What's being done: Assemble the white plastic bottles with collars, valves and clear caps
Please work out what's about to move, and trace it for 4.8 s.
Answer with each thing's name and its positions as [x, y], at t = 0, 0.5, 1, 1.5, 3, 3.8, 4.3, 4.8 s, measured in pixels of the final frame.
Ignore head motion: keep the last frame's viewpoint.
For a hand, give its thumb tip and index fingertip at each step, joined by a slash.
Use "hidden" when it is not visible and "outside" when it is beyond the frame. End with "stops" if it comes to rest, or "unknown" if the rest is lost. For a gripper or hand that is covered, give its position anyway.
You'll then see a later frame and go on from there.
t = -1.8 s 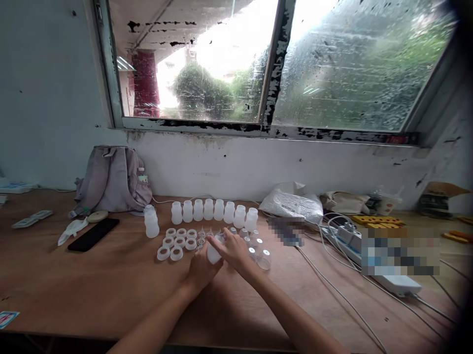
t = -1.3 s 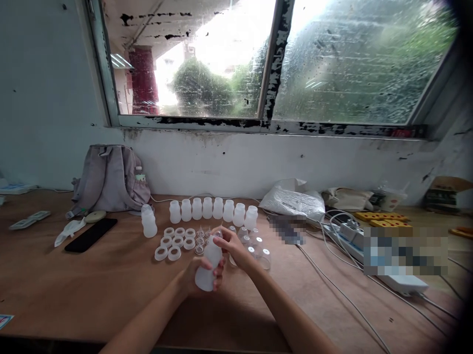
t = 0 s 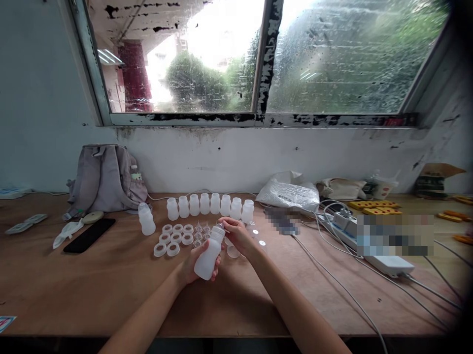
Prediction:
white plastic bottle: [207, 261] [213, 255] [212, 249] [210, 248] [162, 213] stops
white screw collar: [217, 234] [214, 234] [222, 229] [227, 228] [222, 233] [218, 236] [210, 241] [209, 241]
clear silicone nipple valve: [220, 226] [217, 228] [225, 222] [230, 222] [224, 227] [220, 230] [213, 237] [211, 237]
left hand: [208, 239]/[223, 247] [221, 247]/[217, 237] [222, 256]/[210, 230] [205, 252]/[210, 239] [158, 207]/[165, 205] [221, 241]/[220, 228] [214, 246]/[213, 234] [211, 246]/[209, 234]
right hand: [223, 222]/[220, 222] [222, 226]/[218, 225] [230, 216]/[225, 217] [230, 216]/[226, 218] [223, 222]/[220, 226] [220, 224]/[223, 229] [216, 235]/[214, 236] [215, 236]/[209, 238]

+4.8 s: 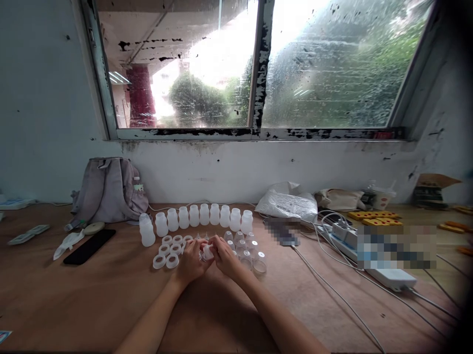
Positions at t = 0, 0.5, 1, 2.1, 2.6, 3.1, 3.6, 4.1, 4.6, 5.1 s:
white plastic bottle: [147, 234] [147, 234] [147, 234] [147, 234] [147, 234] [147, 232] [157, 233] [211, 277] [219, 276] [224, 276]
white screw collar: [208, 252] [203, 254] [180, 266] [183, 263] stops
white screw collar: [145, 221] [145, 221] [145, 221] [145, 221] [145, 221] [145, 221] [159, 222] [222, 252] [230, 253] [232, 252]
clear silicone nipple valve: [210, 248] [212, 247] [218, 252] [217, 255] [217, 256] [217, 256] hidden hidden hidden hidden
clear dome cap: [144, 216] [144, 216] [144, 216] [144, 216] [144, 216] [145, 216] [160, 216] [227, 244] [237, 236] [256, 225]
left hand: [210, 257]/[209, 245] [207, 260]/[205, 246] [182, 271]/[180, 268] [186, 267]/[183, 252] [185, 264]/[182, 247] [166, 240]/[150, 228] [168, 238]/[161, 232] [219, 281]/[218, 272] [226, 267]/[236, 270] [229, 271]/[240, 273]
right hand: [214, 247]/[209, 249] [215, 248]/[209, 246] [219, 252]/[217, 249] [219, 250]/[221, 255] [219, 250]/[220, 255] [213, 251]/[217, 250] [210, 249]/[211, 236] [219, 239]/[230, 250] [232, 231]/[243, 242] [256, 218]/[260, 226]

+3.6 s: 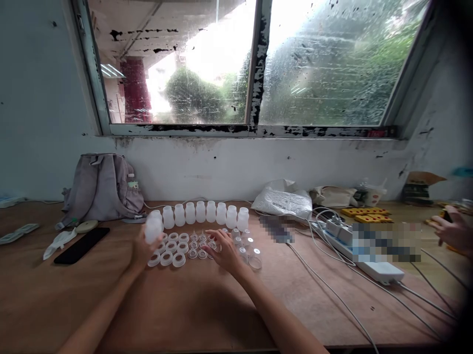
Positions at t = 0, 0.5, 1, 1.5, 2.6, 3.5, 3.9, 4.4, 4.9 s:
white plastic bottle: [152, 231] [207, 274] [214, 274] [219, 273] [221, 271] [219, 271] [214, 267] [216, 265] [152, 227]
white screw collar: [154, 219] [218, 250] [226, 251] [228, 250] [227, 247] [225, 245] [221, 243] [225, 236] [223, 241]
clear silicone nipple valve: hidden hidden [229, 242] [231, 241] [229, 240] [226, 237] [224, 235] [229, 231] [227, 236]
clear dome cap: [154, 213] [222, 241] [233, 233] [252, 222] [249, 229] hidden hidden hidden hidden
left hand: [163, 236]/[156, 229] [214, 278]/[214, 269] [221, 264]/[232, 267] [224, 269]/[235, 270] [226, 263]/[234, 263] [224, 261]/[230, 263] [216, 253]/[229, 256] [218, 248]/[228, 255] [161, 224]/[153, 220]
right hand: [205, 246]/[207, 233] [214, 237]/[226, 248] [228, 228]/[239, 239] [252, 215]/[256, 223] [251, 223]/[256, 228] [219, 239]/[224, 245] [228, 230]/[226, 231] [233, 226]/[228, 226] [227, 233]/[221, 234]

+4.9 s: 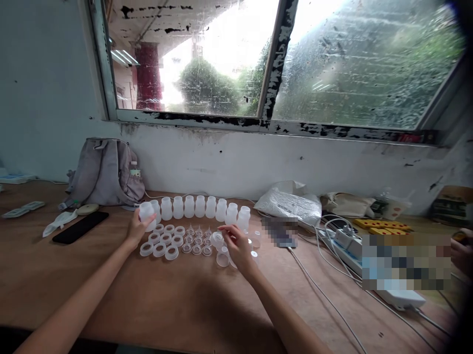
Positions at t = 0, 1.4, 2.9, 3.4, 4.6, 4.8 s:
white screw collar: [217, 239] [191, 265] [139, 237] [138, 237] [134, 241] [134, 241]
clear silicone nipple valve: [222, 234] [197, 262] [191, 260] [183, 256] hidden hidden
left hand: [157, 214]/[150, 210] [194, 270]/[196, 260] [141, 239]/[141, 233] [138, 238]/[142, 234] [168, 256]/[170, 254] [163, 250]/[167, 248]
right hand: [223, 231]/[217, 231] [202, 266]/[195, 259] [197, 263]/[193, 257] [190, 260]/[187, 249] [207, 257]/[204, 249] [206, 260]/[200, 248]

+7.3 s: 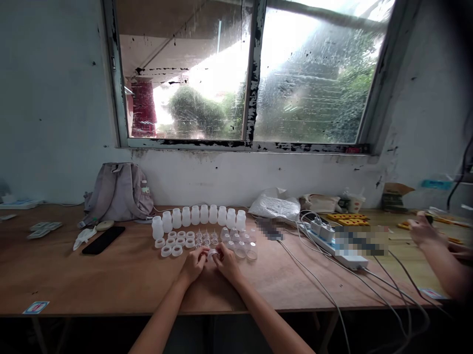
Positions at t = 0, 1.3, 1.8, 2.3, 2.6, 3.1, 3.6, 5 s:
white plastic bottle: [157, 228] [157, 228] [157, 228] [157, 228] [157, 228] [157, 228] [157, 228] [191, 250]
white screw collar: [210, 256] [214, 255] [215, 255] [203, 253] [206, 255] [207, 254] [205, 256] [211, 245]
left hand: [204, 255]/[211, 251] [210, 263]/[214, 256] [211, 263]/[216, 253] [199, 259]/[206, 249] [203, 249]/[209, 248] [207, 250]/[208, 254] [207, 255]/[208, 254] [191, 255]/[192, 242]
right hand: [216, 255]/[216, 255] [218, 257]/[214, 251] [217, 255]/[215, 249] [212, 254]/[211, 250] [214, 252]/[214, 258] [211, 257]/[211, 263] [212, 255]/[211, 261] [222, 246]/[218, 245]

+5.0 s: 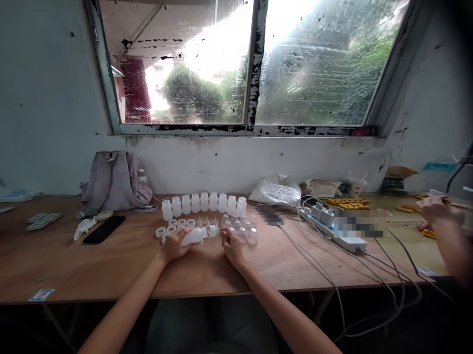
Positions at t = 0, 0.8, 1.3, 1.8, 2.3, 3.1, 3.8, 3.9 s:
white plastic bottle: [192, 237] [195, 240] [195, 242] [195, 241] [196, 242] [207, 219] stops
white screw collar: [212, 232] [208, 237] [209, 240] [209, 240] [210, 241] [219, 219] [215, 222] [216, 222]
clear silicone nipple valve: [218, 231] [215, 235] [215, 239] [214, 240] [216, 241] hidden hidden hidden
left hand: [192, 242]/[193, 230] [193, 246]/[195, 232] [193, 249]/[198, 236] [193, 248]/[198, 235] [194, 250]/[198, 237] [203, 214]/[205, 214] [197, 219]/[198, 218] [196, 220]/[198, 219]
right hand: [223, 232]/[219, 232] [218, 237]/[216, 238] [218, 233]/[222, 248] [216, 236]/[217, 240] [217, 234]/[219, 246] [217, 214]/[218, 217] [213, 219]/[218, 220] [214, 219]/[218, 221]

